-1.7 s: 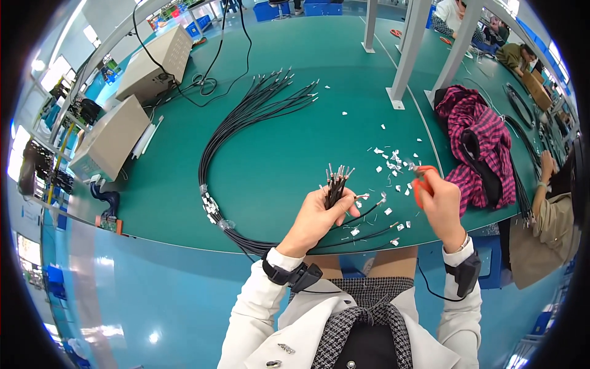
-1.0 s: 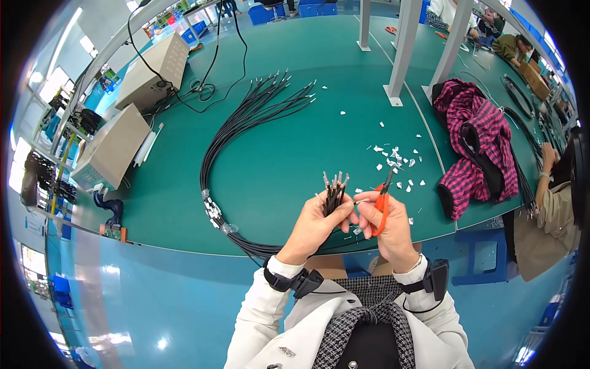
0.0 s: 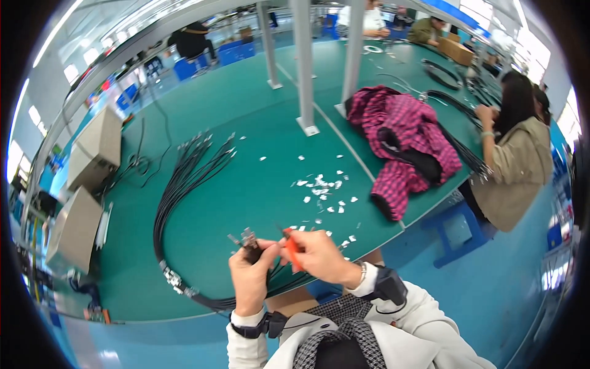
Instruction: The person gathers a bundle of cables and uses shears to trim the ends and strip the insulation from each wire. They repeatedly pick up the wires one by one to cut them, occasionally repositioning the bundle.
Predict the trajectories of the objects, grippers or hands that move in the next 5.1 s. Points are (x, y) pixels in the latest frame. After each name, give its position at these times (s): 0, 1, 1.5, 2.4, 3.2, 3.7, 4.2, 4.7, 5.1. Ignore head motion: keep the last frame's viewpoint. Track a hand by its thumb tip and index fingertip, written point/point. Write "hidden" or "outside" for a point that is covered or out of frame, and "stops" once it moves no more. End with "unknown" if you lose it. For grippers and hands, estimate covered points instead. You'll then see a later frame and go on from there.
orange-handled shears: (290, 247) (310, 279) (312, 266) (302, 266) (328, 223) (323, 222) (321, 222) (326, 267) (322, 265)
left hand: (278, 248)/(278, 251) (272, 242)/(275, 249) (285, 238)/(287, 243) (277, 246)/(280, 252) (293, 244)/(296, 244) (299, 241)/(303, 239) (295, 238)/(301, 243) (294, 243)/(297, 244) (300, 248)/(299, 246)
right hand: (287, 248)/(286, 250) (296, 277)/(291, 289) (312, 252)/(300, 282) (300, 245)/(289, 279) (315, 219)/(310, 227) (312, 224)/(308, 232) (308, 226)/(304, 229) (314, 268)/(309, 267) (308, 265)/(307, 269)

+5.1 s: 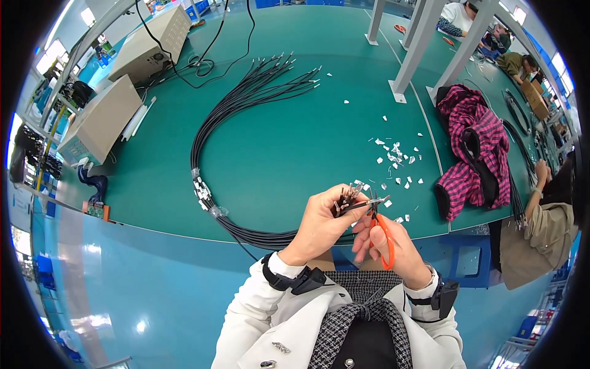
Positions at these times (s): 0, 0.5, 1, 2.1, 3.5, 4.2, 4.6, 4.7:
orange-handled shears: (380, 232) (378, 230) (367, 225) (396, 205) (387, 204) (377, 215) (381, 212) (383, 212)
left hand: (367, 206)/(365, 204) (367, 206)/(364, 204) (353, 197)/(353, 199) (360, 207)/(361, 205) (354, 200)/(353, 202) (355, 204)/(354, 199) (351, 205)/(351, 203) (353, 205)/(352, 204)
right hand: (369, 227)/(358, 231) (359, 228)/(361, 224) (352, 217)/(362, 218) (376, 206)/(372, 204) (365, 203)/(360, 199) (359, 213)/(361, 210) (361, 212)/(361, 211) (364, 211)/(363, 210)

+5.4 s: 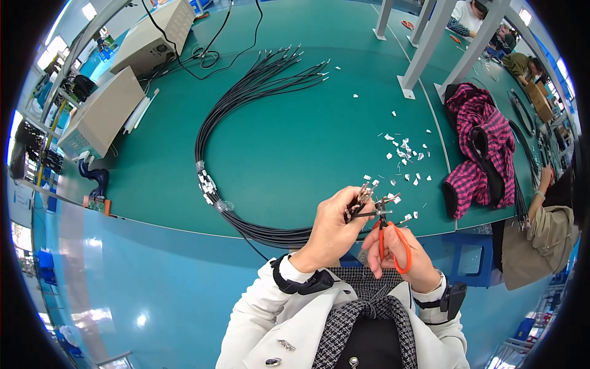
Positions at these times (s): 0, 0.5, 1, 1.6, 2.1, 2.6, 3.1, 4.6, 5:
orange-handled shears: (390, 237) (389, 234) (389, 232) (378, 227) (420, 203) (416, 194) (409, 190) (408, 193) (410, 196)
left hand: (368, 207)/(368, 204) (367, 206)/(365, 206) (367, 206)/(365, 208) (359, 198)/(360, 204) (355, 188)/(361, 187) (370, 205)/(373, 201) (370, 206)/(375, 208) stops
right hand: (387, 226)/(368, 249) (391, 218)/(367, 248) (386, 218)/(368, 246) (379, 215)/(366, 245) (410, 197)/(398, 211) (398, 193)/(392, 197) (394, 192)/(389, 196) (393, 199)/(388, 195) (394, 203)/(389, 200)

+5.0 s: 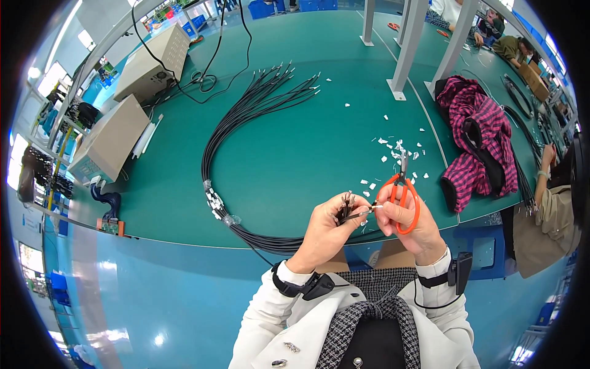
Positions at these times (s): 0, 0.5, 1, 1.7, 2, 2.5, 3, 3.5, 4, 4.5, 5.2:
bundle of black cables: (214, 200) (215, 201) (215, 201) (215, 201) (216, 202) (216, 202) (217, 202) (217, 200) (248, 206) (330, 145) (367, 104)
orange-handled shears: (401, 195) (403, 193) (412, 225) (385, 237) (385, 237) (384, 234) (381, 234) (390, 228) (375, 203) (398, 176) (391, 141)
left hand: (366, 211)/(368, 209) (365, 210)/(367, 208) (362, 206)/(363, 204) (366, 216)/(367, 210) (365, 217)/(367, 211) (363, 218)/(367, 210) (362, 219)/(364, 209) (357, 204)/(359, 202) (353, 206)/(353, 208) (373, 179)/(372, 182) (389, 149)/(382, 149)
right hand: (386, 203)/(382, 200) (386, 201)/(383, 198) (401, 218)/(393, 220) (374, 232)/(370, 245) (372, 232)/(371, 245) (367, 231)/(376, 243) (366, 228)/(380, 237) (375, 224)/(378, 231) (365, 196)/(360, 203) (396, 173)/(389, 178) (388, 144)/(390, 154)

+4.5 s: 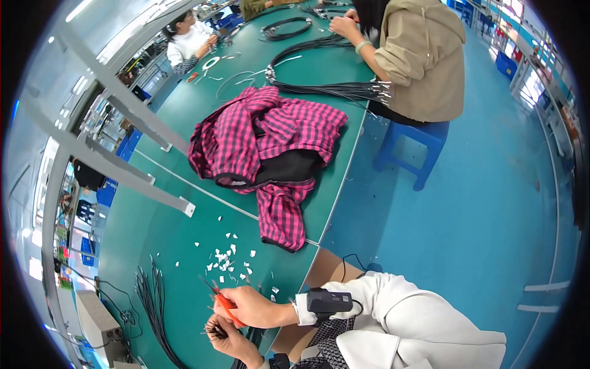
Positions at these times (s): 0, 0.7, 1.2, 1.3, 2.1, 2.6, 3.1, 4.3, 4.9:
bundle of black cables: (171, 351) (161, 291) (165, 287) (166, 289) (201, 351) (198, 350) (192, 365) (191, 360) (190, 360)
orange-handled shears: (224, 303) (207, 269) (209, 267) (209, 266) (222, 231) (236, 208) (200, 232) (208, 241) (208, 239)
left hand: (219, 317)/(223, 316) (207, 284)/(208, 284) (212, 279)/(216, 279) (213, 278)/(214, 277) (172, 257)/(178, 257) (196, 232)/(199, 231) (201, 262)/(202, 261) (205, 261)/(207, 259) (211, 261)/(211, 259)
right hand: (217, 307)/(222, 309) (207, 275)/(217, 275) (207, 272)/(217, 272) (207, 271)/(217, 269) (210, 228)/(217, 238) (224, 211)/(225, 216) (193, 241)/(196, 247) (204, 250)/(203, 251) (203, 249)/(202, 250)

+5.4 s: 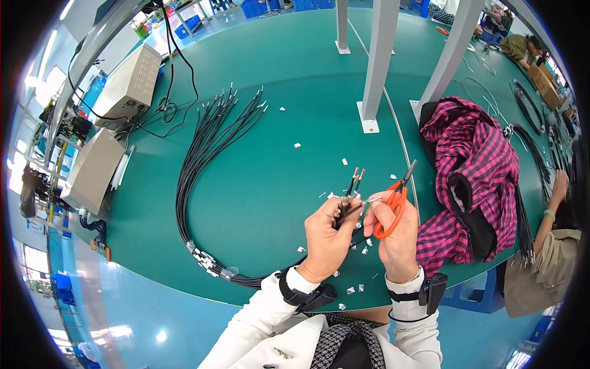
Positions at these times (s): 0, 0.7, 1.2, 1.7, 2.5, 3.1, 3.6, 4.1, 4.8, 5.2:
bundle of black cables: (205, 260) (206, 261) (204, 262) (204, 262) (203, 261) (202, 259) (193, 267) (179, 276) (184, 274) (186, 272)
orange-handled shears: (394, 201) (394, 200) (396, 197) (397, 199) (392, 202) (386, 203) (381, 226) (372, 269) (386, 268) (396, 269)
left hand: (357, 207)/(357, 205) (356, 204)/(361, 219) (359, 206)/(365, 220) (352, 198)/(360, 213) (354, 202)/(361, 213) (354, 203)/(354, 206) (329, 206)/(338, 207) (341, 261)/(354, 253) (349, 256)/(351, 259) (355, 255)/(356, 260)
right hand: (378, 201)/(372, 199) (375, 200)/(369, 198) (379, 190)/(374, 192) (380, 192)/(373, 192) (374, 198)/(364, 194) (367, 202)/(360, 196) (363, 223)/(358, 224) (350, 277)/(343, 275) (363, 267)/(362, 267) (374, 266)/(372, 266)

